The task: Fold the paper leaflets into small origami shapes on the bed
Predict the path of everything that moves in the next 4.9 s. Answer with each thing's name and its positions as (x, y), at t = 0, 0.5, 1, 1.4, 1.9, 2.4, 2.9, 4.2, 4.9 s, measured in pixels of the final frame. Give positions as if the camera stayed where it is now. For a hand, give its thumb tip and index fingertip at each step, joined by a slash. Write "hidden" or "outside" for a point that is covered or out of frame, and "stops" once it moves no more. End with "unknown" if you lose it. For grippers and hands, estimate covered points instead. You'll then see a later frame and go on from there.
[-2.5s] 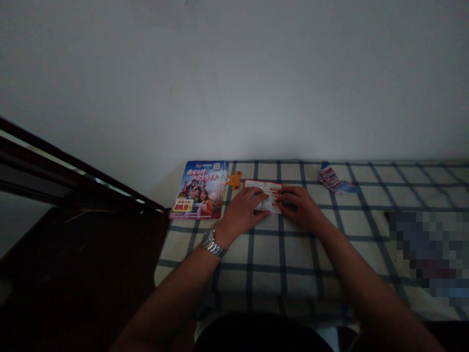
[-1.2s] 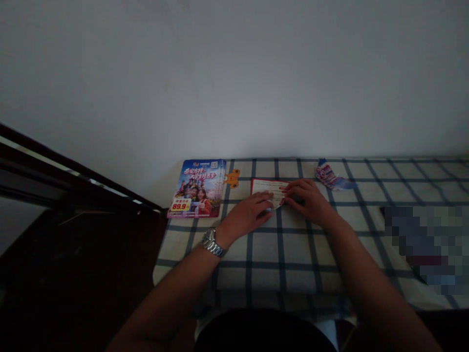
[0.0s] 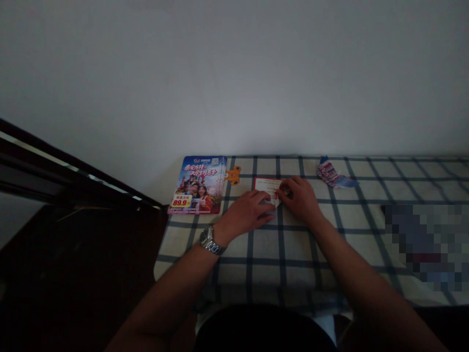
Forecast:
right hand: (279, 191)/(281, 189) (279, 191)/(282, 189) (278, 190)/(281, 189) (279, 191)/(282, 189) (278, 190)/(282, 188) (278, 190)/(281, 189) (278, 192)/(280, 190) (279, 194)/(280, 194) (285, 214)/(278, 209)

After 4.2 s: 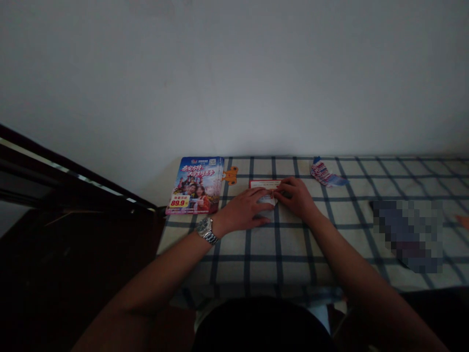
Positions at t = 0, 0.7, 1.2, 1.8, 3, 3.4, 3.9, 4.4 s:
left hand: (269, 222)/(274, 209) (269, 224)/(276, 208) (270, 224)/(273, 210) (270, 223)/(274, 209) (268, 223)/(274, 210) (267, 220)/(274, 209) (264, 214)/(274, 207) (261, 212)/(268, 210)
right hand: (275, 193)/(276, 193) (281, 212)/(275, 208) (290, 201)/(284, 195) (293, 195)/(289, 188) (284, 213)/(274, 199) (282, 212)/(273, 199) stops

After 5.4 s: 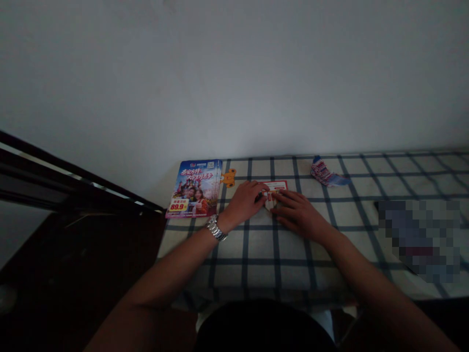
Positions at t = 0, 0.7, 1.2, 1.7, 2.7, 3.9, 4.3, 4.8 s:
left hand: (266, 197)/(269, 191) (266, 195)/(270, 189) (266, 195)/(270, 188) (267, 196)/(267, 189) (268, 214)/(274, 201) stops
right hand: (279, 219)/(272, 212) (279, 217)/(272, 212) (279, 218)/(272, 213) (278, 219)/(268, 209) (279, 214)/(271, 204) (275, 205)/(268, 195) stops

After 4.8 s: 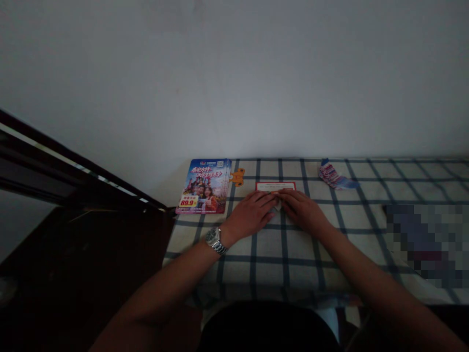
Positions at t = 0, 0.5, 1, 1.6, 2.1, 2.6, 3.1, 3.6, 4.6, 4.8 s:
left hand: (274, 215)/(280, 201) (273, 214)/(278, 202) (272, 214)/(279, 202) (269, 215)/(276, 203) (266, 217)/(277, 208) (267, 218)/(276, 209) (267, 216)/(275, 208) (265, 215)/(274, 207) (255, 203)/(264, 194) (253, 203)/(262, 194)

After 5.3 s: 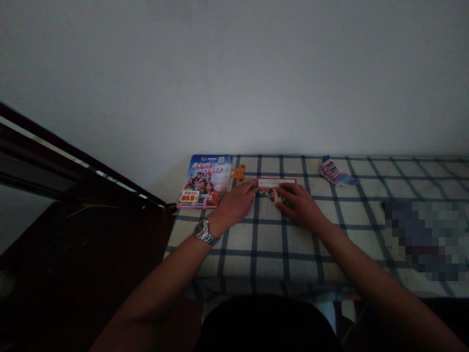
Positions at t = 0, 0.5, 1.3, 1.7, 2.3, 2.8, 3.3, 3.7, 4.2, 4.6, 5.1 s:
left hand: (253, 196)/(261, 189) (252, 196)/(261, 186) (272, 213)/(278, 201) (276, 217)/(281, 200) (277, 219)/(282, 202) (278, 220)/(285, 202) (277, 218)/(281, 204) (277, 219)/(281, 205) (278, 219)/(284, 202) (277, 220)/(280, 205) (275, 215)/(278, 202)
right hand: (279, 204)/(273, 190) (279, 204)/(273, 190) (281, 201)/(276, 190) (283, 199)/(281, 197) (295, 187)/(295, 186) (294, 189)/(293, 188) (284, 199)/(283, 199) (292, 189)/(294, 189) (299, 187)/(300, 189) (296, 187)/(296, 188) (284, 200)/(277, 195)

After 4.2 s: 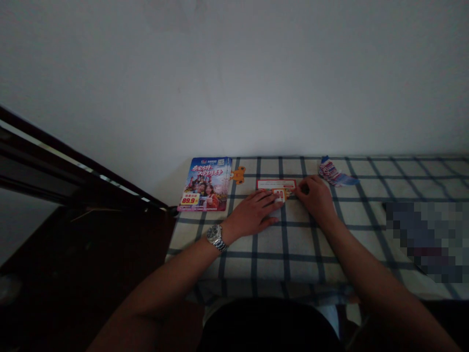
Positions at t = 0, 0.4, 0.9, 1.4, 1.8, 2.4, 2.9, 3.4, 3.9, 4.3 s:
folded red and white paper leaflet: (276, 190) (276, 191) (274, 192) (271, 193) (272, 194) (269, 196) stops
left hand: (278, 221)/(284, 204) (277, 221)/(280, 206) (275, 217)/(278, 203) (272, 209)/(274, 196) (271, 209)/(275, 196) (274, 215)/(276, 197) (272, 213)/(276, 196) stops
right hand: (298, 188)/(300, 190) (296, 188)/(296, 189) (284, 201)/(277, 197) (282, 203)/(277, 199) (281, 204)/(277, 201) (281, 203)/(272, 196) (282, 203)/(273, 196) (281, 206)/(273, 198) (279, 208)/(273, 198) (278, 210)/(272, 199)

